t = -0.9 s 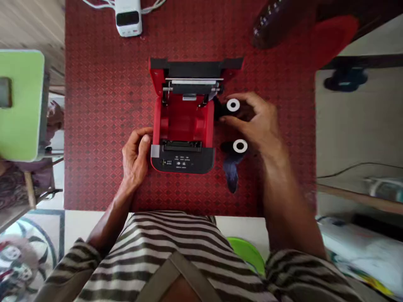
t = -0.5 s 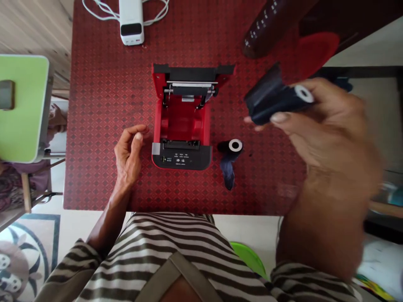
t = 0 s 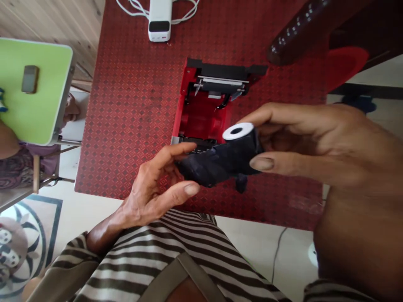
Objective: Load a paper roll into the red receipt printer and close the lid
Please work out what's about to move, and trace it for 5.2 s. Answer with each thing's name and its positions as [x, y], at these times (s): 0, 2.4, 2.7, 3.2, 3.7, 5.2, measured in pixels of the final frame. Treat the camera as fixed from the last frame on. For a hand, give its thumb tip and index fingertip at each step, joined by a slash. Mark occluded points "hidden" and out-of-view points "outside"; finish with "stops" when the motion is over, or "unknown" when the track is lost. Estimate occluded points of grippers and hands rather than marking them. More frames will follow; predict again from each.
red and black receipt printer: [205, 113] [205, 113] [202, 123] [206, 123] [205, 123] [206, 129]
black paper roll with white end: [238, 149] [199, 127] stops
left hand: [202, 186]/[199, 147] [189, 160]/[197, 155] [198, 166]/[200, 155] [197, 167]/[199, 154] [194, 162]/[196, 151] [177, 137]/[178, 124]

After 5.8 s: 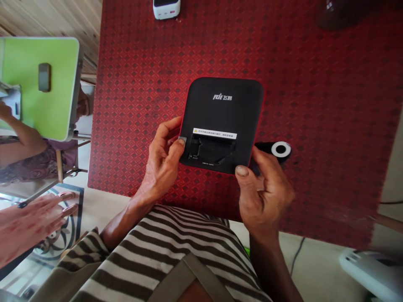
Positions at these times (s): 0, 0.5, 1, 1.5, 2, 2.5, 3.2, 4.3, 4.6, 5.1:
red and black receipt printer: [220, 125] [219, 121] [217, 112] [217, 112] [217, 111] [219, 116] stops
black paper roll with white end: [210, 125] [210, 125] [210, 125] [210, 120] [213, 123] [334, 107] [290, 98] stops
black paper roll with white end: [275, 150] [275, 150] [275, 150] [275, 150] [275, 150] [275, 150] [275, 150] [308, 143] [220, 118] [207, 119]
left hand: [185, 135]/[184, 120] [183, 136]/[181, 120] [165, 123]/[174, 113] [165, 137]/[185, 104] [172, 136]/[188, 107] [168, 134]/[185, 105] [166, 131]/[184, 102] [165, 148]/[177, 100] [187, 185]/[200, 139] [201, 183]/[201, 124]
right hand: [234, 165]/[241, 141] [234, 165]/[237, 142] [223, 138]/[211, 123] [210, 124]/[205, 129] [212, 124]/[205, 128] [283, 121]/[317, 92] [271, 106]/[288, 94] [282, 154]/[274, 118] [226, 125]/[211, 116] [223, 125]/[205, 128]

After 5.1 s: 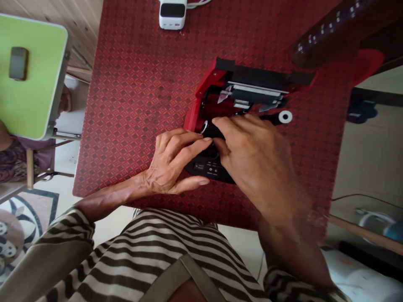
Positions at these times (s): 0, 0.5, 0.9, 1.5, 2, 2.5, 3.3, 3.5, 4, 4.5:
red and black receipt printer: [220, 124] [220, 124] [220, 124] [220, 124] [221, 134] [222, 133] [223, 133] [224, 133] [225, 137] [224, 137]
black paper roll with white end: [213, 130] [211, 131] [212, 129] [222, 133] stops
left hand: [208, 192]/[213, 137] [208, 181]/[209, 147] [209, 181]/[210, 149] [224, 191]/[218, 158] [225, 193]/[223, 165] [217, 184]/[221, 168] [210, 187]/[220, 168] [215, 188]/[220, 167] [189, 159]/[181, 125] [190, 151]/[185, 127]
right hand: [224, 136]/[206, 137] [216, 128]/[203, 132] [216, 126]/[200, 129] [287, 90]/[282, 48] [287, 104]/[255, 84] [272, 132]/[239, 119] [234, 172]/[215, 145] [233, 172]/[213, 145] [218, 158]/[220, 133] [246, 174]/[232, 157]

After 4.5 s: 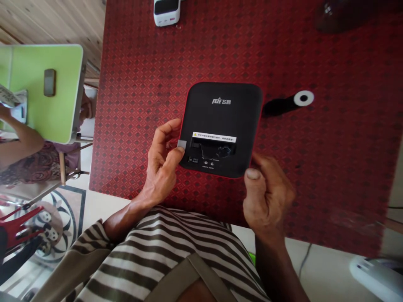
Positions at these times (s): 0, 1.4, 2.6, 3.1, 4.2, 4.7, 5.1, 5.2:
red and black receipt printer: [219, 129] [215, 119] [216, 117] [218, 120] [216, 118] [218, 119] stops
black paper roll with white end: [295, 102] [295, 102] [295, 102] [295, 102] [295, 102] [322, 97] [293, 120] [270, 139]
black paper roll with white end: [211, 125] [211, 125] [210, 126] [348, 159] [263, 158] stops
left hand: [183, 145]/[179, 122] [184, 176]/[178, 114] [198, 189]/[185, 119] [195, 188]/[183, 117] [191, 187]/[181, 118] [194, 188]/[182, 117] [198, 186]/[183, 117] [201, 184]/[182, 119]
right hand: [247, 168]/[234, 151] [236, 143]/[221, 131] [209, 131]/[205, 131] [304, 162]/[328, 145] [285, 121]/[312, 93] [282, 106]/[299, 96] unknown

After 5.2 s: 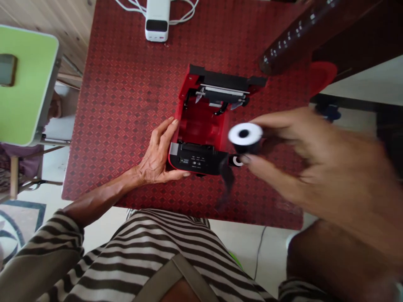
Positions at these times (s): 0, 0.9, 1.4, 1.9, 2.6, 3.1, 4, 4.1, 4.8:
black paper roll with white end: [246, 141] [199, 131] [195, 130] [194, 129] [199, 130] [200, 130] [199, 133] stops
left hand: [187, 184]/[174, 123] [190, 185]/[176, 123] [190, 186]/[176, 123] [189, 187]/[178, 122] [198, 163]/[197, 140] [192, 140]/[196, 141] [193, 160]/[193, 156] [193, 164]/[195, 157] [197, 176]/[206, 165]
right hand: [243, 153]/[235, 129] [204, 134]/[193, 136] [193, 126]/[192, 134] [196, 126]/[188, 135] [203, 146]/[195, 153] [207, 145]/[201, 141] [212, 161]/[204, 167] [215, 162]/[204, 167] [237, 92]/[239, 58]

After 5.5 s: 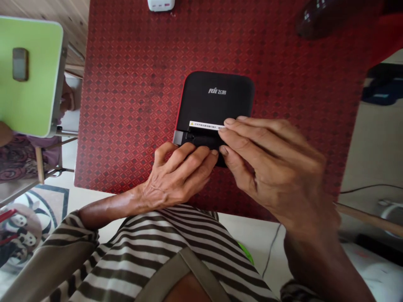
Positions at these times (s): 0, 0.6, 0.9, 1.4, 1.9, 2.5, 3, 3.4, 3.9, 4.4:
red and black receipt printer: [214, 117] [213, 118] [213, 121] [214, 120] [213, 121] [213, 112] stops
black paper roll with white end: [204, 119] [204, 119] [204, 119] [204, 119] [204, 119] [204, 119] [204, 119] [201, 113] [206, 119] [326, 76]
left hand: [206, 166]/[215, 154] [211, 174]/[216, 162] [175, 136]/[166, 117] [180, 133]/[177, 114] [179, 133]/[178, 115] [181, 132]/[177, 114] [166, 120]/[169, 111] [161, 124]/[173, 114] [165, 124]/[175, 115] [169, 127]/[177, 115]
right hand: [224, 147]/[206, 131] [216, 150]/[202, 132] [244, 156]/[259, 128] [231, 162]/[234, 145] [230, 162]/[231, 150] [230, 162]/[231, 148] [206, 122]/[194, 117] [202, 114]/[195, 119] [206, 124]/[198, 121] [294, 80]/[308, 66]

